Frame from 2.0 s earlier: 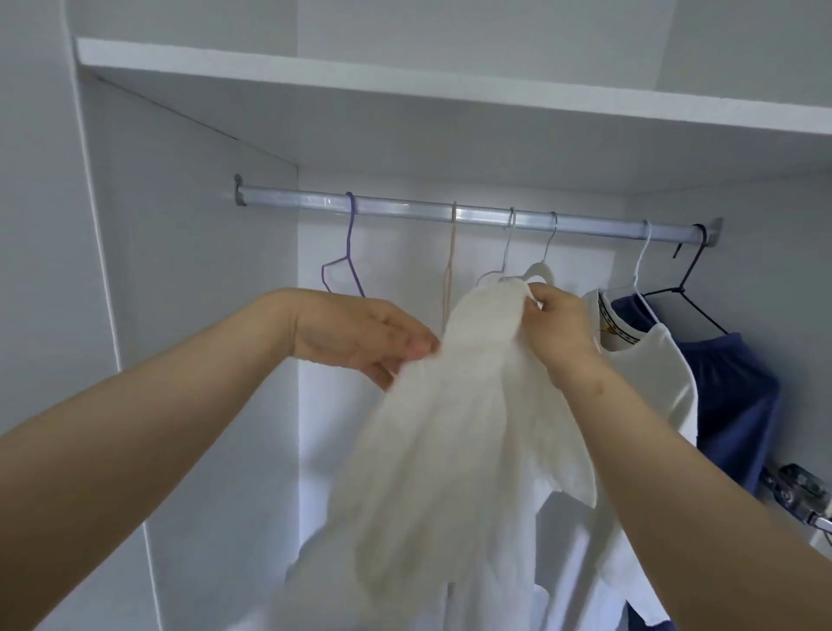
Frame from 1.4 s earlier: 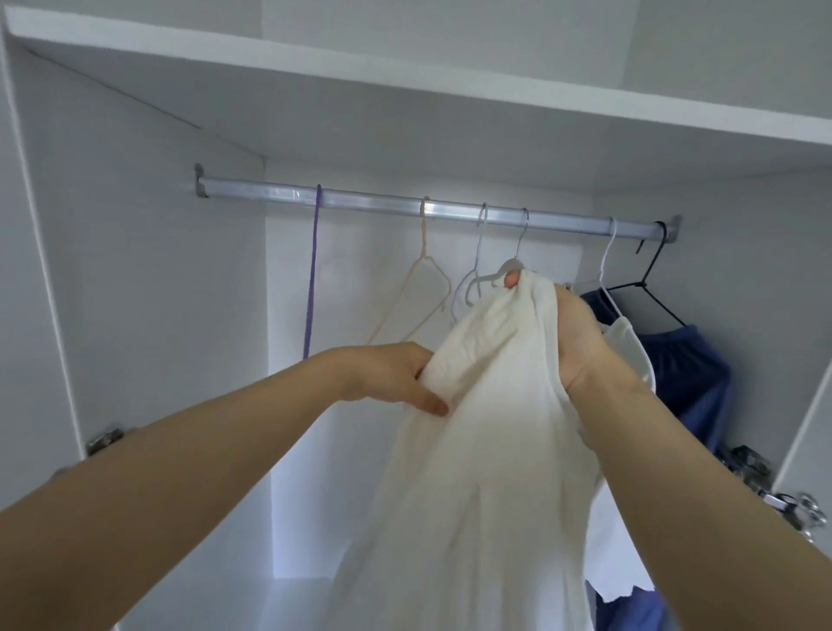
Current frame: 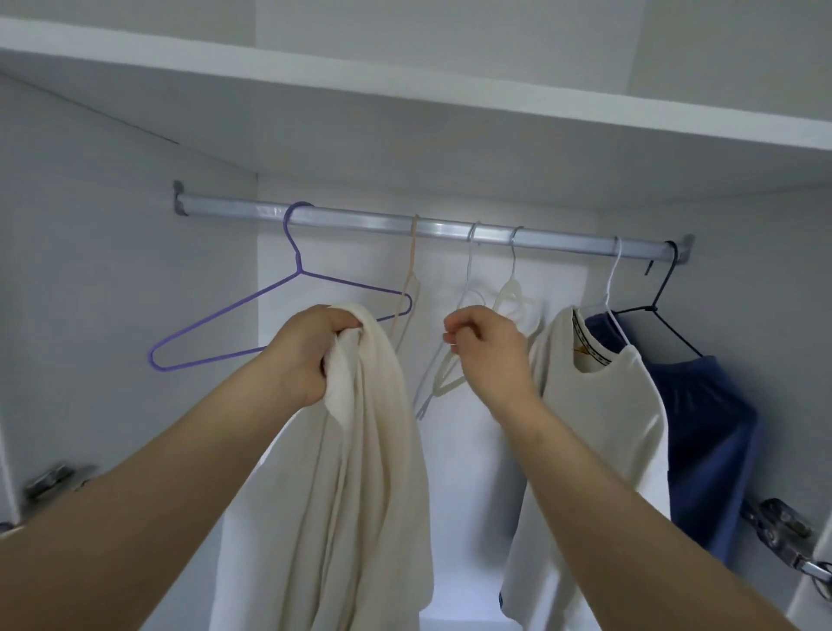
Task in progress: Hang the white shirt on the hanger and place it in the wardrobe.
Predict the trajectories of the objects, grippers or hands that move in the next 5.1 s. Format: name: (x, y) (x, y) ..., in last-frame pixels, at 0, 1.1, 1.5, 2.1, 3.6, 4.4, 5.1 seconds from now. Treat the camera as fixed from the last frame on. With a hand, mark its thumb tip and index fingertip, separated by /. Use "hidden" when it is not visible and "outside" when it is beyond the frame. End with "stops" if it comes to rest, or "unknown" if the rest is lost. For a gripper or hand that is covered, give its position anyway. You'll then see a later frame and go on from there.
white collared shirt: (341, 488) (319, 486) (298, 489) (286, 492) outside outside outside
thin white hanger: (449, 332) (449, 332) (449, 332) (443, 297) outside outside (481, 621)
left hand: (360, 324)/(364, 318) (348, 340)/(356, 340) (329, 346)/(338, 347) (324, 347)/(334, 349) (336, 482)/(346, 473) (419, 585)/(429, 578) (426, 521)/(423, 490)
right hand: (467, 329)/(440, 325) (420, 372)/(440, 381) (438, 314)/(429, 337) (434, 317)/(426, 317) (547, 591)/outside (442, 557)/(443, 619) (481, 493)/(482, 519)

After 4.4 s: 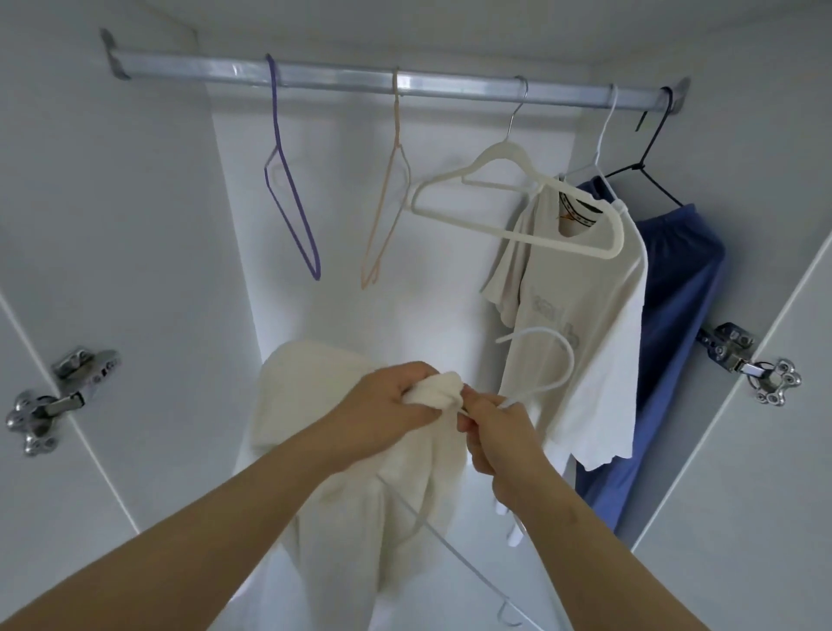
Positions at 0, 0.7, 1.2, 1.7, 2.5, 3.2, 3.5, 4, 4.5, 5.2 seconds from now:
white collared shirt: (351, 494) (390, 491) (360, 457) (318, 451) (318, 437) (324, 438) (329, 452) (352, 454) (379, 453) (405, 443)
thin white hanger: (462, 455) (497, 420) (476, 316) (457, 321) (435, 325) (367, 331) (365, 366) (385, 327) (412, 341) (431, 336)
left hand: (443, 402)/(453, 393) (445, 352)/(440, 331) (409, 263)/(402, 260) (384, 263)/(366, 269) (349, 248)/(335, 248) (292, 269)/(253, 271) (302, 300)/(273, 286) (327, 287)/(310, 288) (362, 299)/(350, 301) (364, 280)/(353, 289)
right hand: (458, 386)/(465, 425) (493, 325)/(496, 343) (486, 371)/(489, 367) (399, 396)/(406, 335) (416, 466)/(403, 446) (509, 390)/(516, 387) (531, 348)/(535, 354) (455, 350)/(465, 379) (456, 326)/(468, 347) (463, 307)/(469, 323)

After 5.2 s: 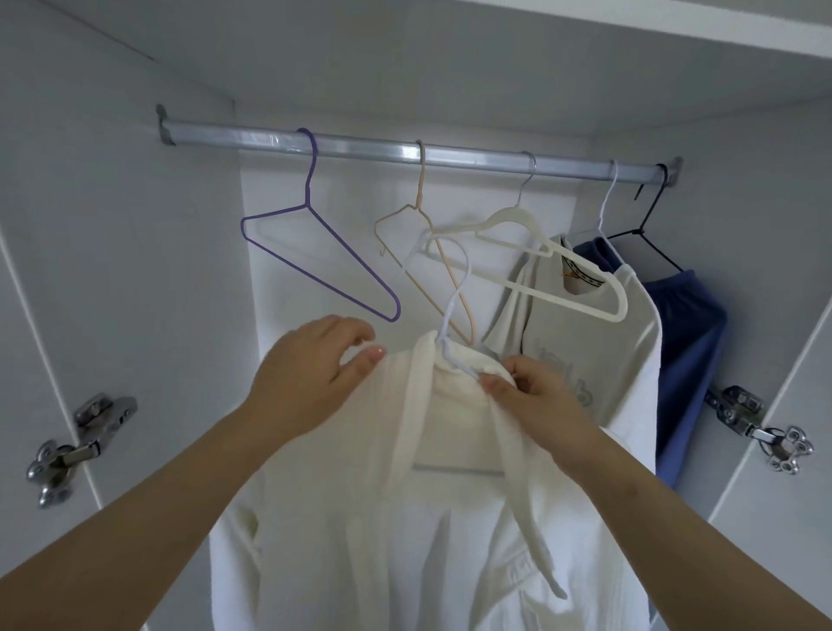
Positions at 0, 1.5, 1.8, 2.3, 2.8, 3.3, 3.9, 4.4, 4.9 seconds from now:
white collared shirt: (422, 507) (446, 503) (464, 512) (545, 510) (530, 409) (480, 300) (498, 332) (475, 299) (448, 327)
thin white hanger: (449, 397) (476, 392) (504, 402) (565, 407) (528, 244) (485, 165) (485, 213) (472, 150) (455, 185)
peach plastic hanger: (420, 260) (420, 260) (420, 260) (420, 260) (438, 243) (382, 221) (360, 249) (376, 259) (362, 252)
left hand: (389, 343)/(375, 349) (408, 379)/(398, 381) (414, 385)/(395, 383) (457, 332)/(458, 335) (462, 254)/(458, 252) (462, 220)/(470, 205) (423, 280)/(393, 278) (417, 274)/(378, 271) (419, 254)/(399, 263)
right hand: (479, 368)/(485, 384) (509, 349)/(512, 408) (547, 356)/(555, 411) (593, 422)/(582, 446) (521, 328)/(505, 330) (488, 236)/(472, 231) (501, 276)/(495, 282) (484, 212)/(471, 218) (467, 247)/(460, 253)

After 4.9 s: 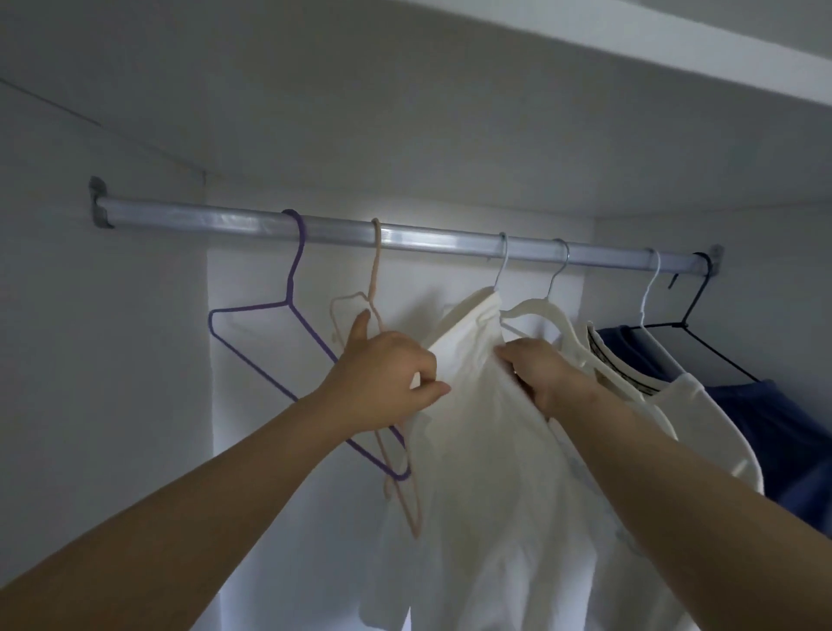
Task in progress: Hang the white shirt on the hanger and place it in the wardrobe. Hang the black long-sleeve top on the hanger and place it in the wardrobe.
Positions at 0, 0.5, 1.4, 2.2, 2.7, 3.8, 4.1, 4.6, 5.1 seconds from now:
white collared shirt: (494, 481) (527, 518) hidden hidden hidden hidden hidden hidden hidden
peach plastic hanger: (377, 384) (381, 354) hidden hidden hidden hidden hidden hidden hidden
left hand: (450, 376)/(423, 389) (672, 369)/(676, 376) unknown
right hand: (499, 354)/(493, 363) (650, 377)/(638, 379) unknown

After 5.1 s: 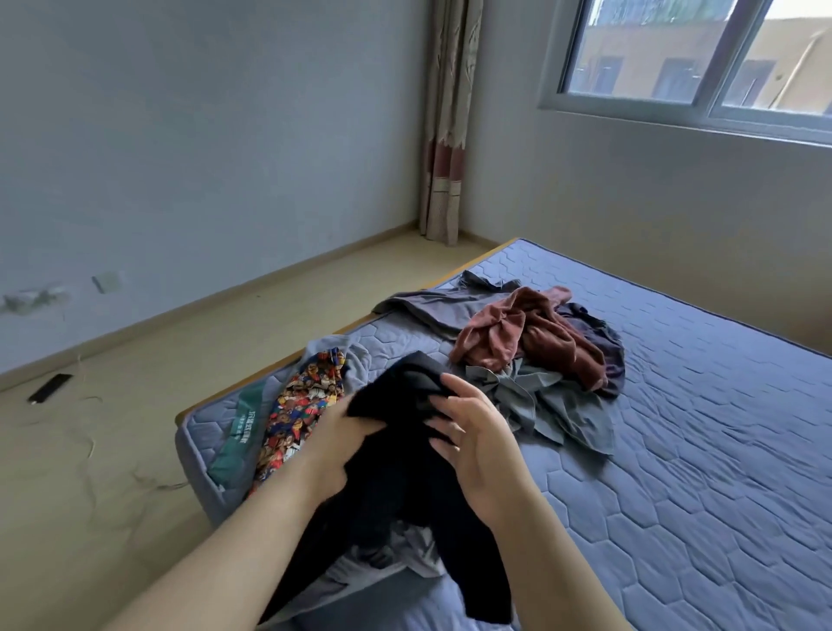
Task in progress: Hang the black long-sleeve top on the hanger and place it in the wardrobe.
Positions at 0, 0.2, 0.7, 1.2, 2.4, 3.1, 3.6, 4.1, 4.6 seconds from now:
black long-sleeve top with colorful print: (397, 468) (392, 438) (400, 417) (375, 452) (402, 487) (392, 479) (383, 471) (375, 446) (380, 439)
left hand: (388, 421)/(396, 403) (380, 365)/(389, 376) (395, 313)/(411, 329) (347, 364)/(356, 367) (397, 443)/(418, 395) (374, 384)/(375, 385) (372, 371)/(374, 378) (345, 323)/(366, 331) (323, 317)/(331, 334)
right hand: (441, 406)/(432, 377) (425, 422)/(443, 379) (450, 389)/(453, 385) (520, 389)/(523, 380) (433, 366)/(416, 364) (405, 415)/(425, 378) (413, 415)/(458, 372) (437, 441)/(438, 437) (462, 348)/(459, 347)

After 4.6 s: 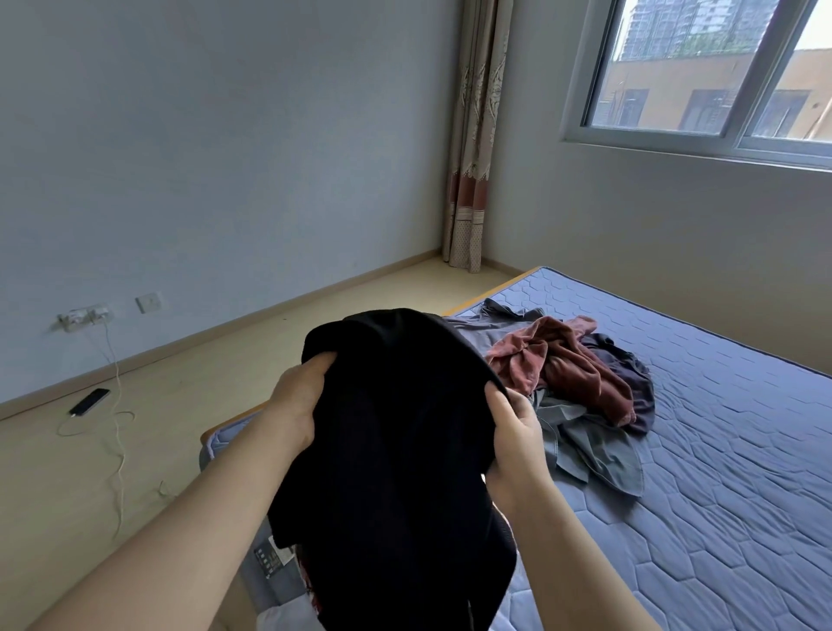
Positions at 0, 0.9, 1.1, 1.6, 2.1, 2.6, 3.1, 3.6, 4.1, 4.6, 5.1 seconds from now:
black long-sleeve top with colorful print: (397, 468) (410, 462) (421, 499) (412, 471) (391, 446) (411, 511) (325, 554) outside hidden hidden hidden
left hand: (344, 348)/(350, 364) (391, 325)/(370, 289) (436, 465)/(442, 377) (351, 307)/(361, 309) (336, 292)/(348, 287) (417, 431)/(404, 369) (241, 413)/(253, 414) outside unknown
right hand: (477, 382)/(475, 381) (486, 368)/(467, 380) (486, 359)/(470, 368) (455, 371)/(453, 370) (443, 456)/(424, 444) (430, 408)/(411, 397) (355, 503)/(361, 522) (217, 620)/outside unknown

